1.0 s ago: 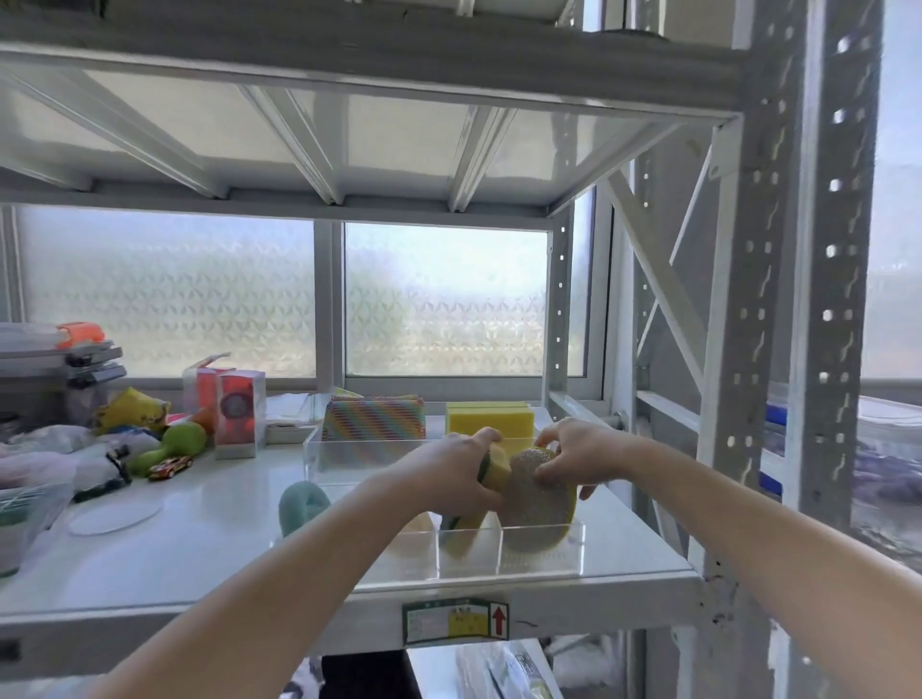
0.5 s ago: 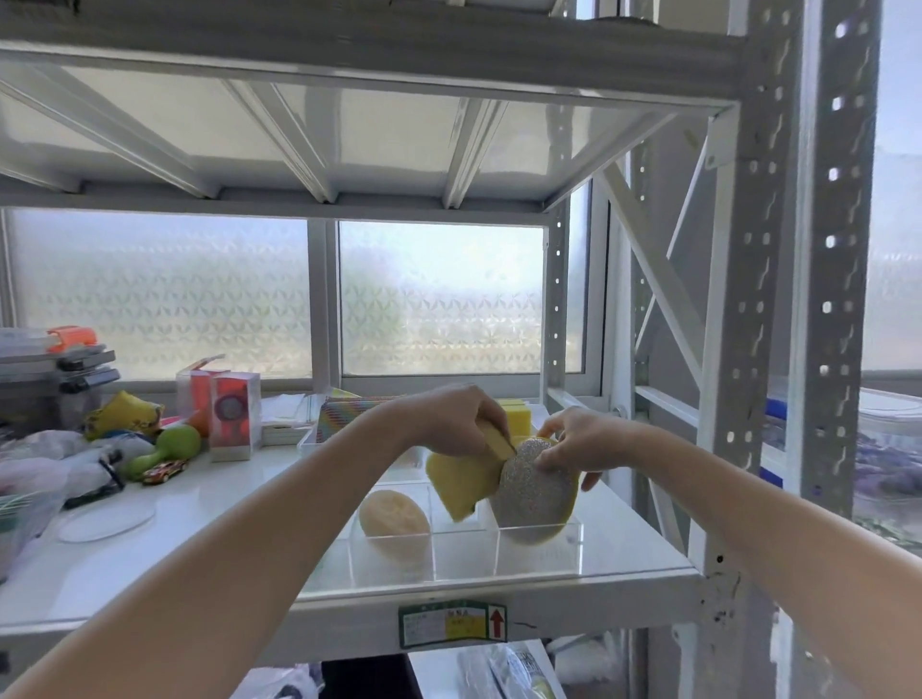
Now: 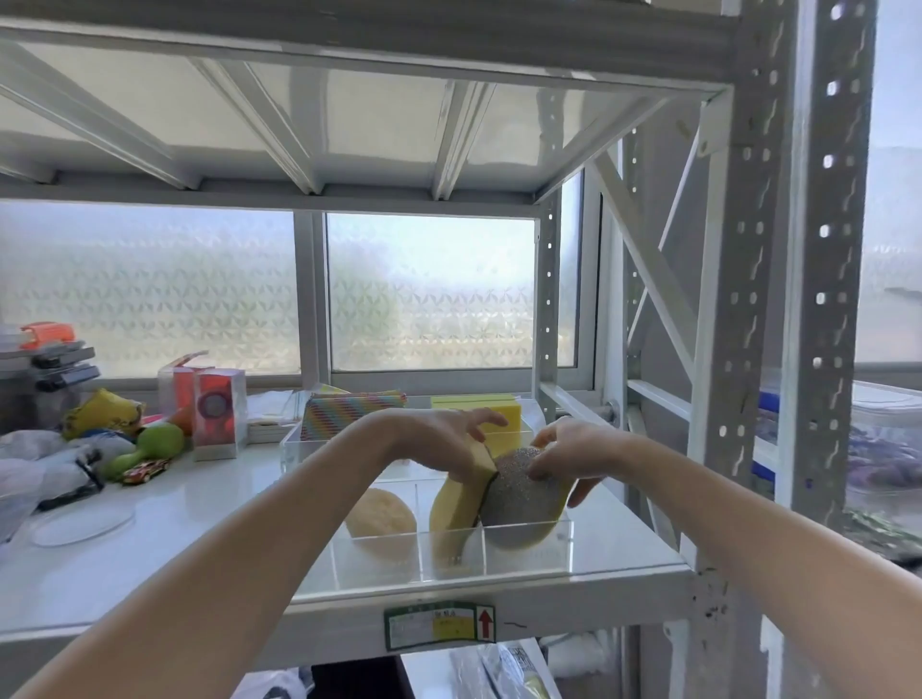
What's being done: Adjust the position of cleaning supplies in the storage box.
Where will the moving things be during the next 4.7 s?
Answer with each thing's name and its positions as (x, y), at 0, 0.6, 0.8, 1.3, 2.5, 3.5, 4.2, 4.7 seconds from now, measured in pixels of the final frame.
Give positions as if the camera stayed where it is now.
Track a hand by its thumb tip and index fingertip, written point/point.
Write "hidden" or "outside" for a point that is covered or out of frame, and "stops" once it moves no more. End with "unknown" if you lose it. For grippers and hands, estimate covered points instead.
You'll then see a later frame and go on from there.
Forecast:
yellow sponge with dark green scouring side: (460, 504) (455, 514) (456, 510) (444, 523) stops
round gray and yellow scrub sponge: (521, 500) (520, 511) (500, 503) stops
teal oval sponge: (266, 518) (266, 518) (266, 518) (266, 518) (306, 528) stops
left hand: (469, 473)/(509, 423) (489, 508)/(507, 454) (477, 502)/(493, 431) (302, 505)/(307, 452) (332, 522)/(337, 507) (344, 519)/(352, 485) (347, 514)/(351, 466) (344, 487)/(343, 416)
right hand: (528, 469)/(528, 456) (521, 475)/(534, 473) (507, 445)/(523, 429) (350, 500)/(376, 468) (389, 500)/(394, 489) (352, 525)/(378, 498) (354, 516)/(382, 487) (400, 467)/(422, 414)

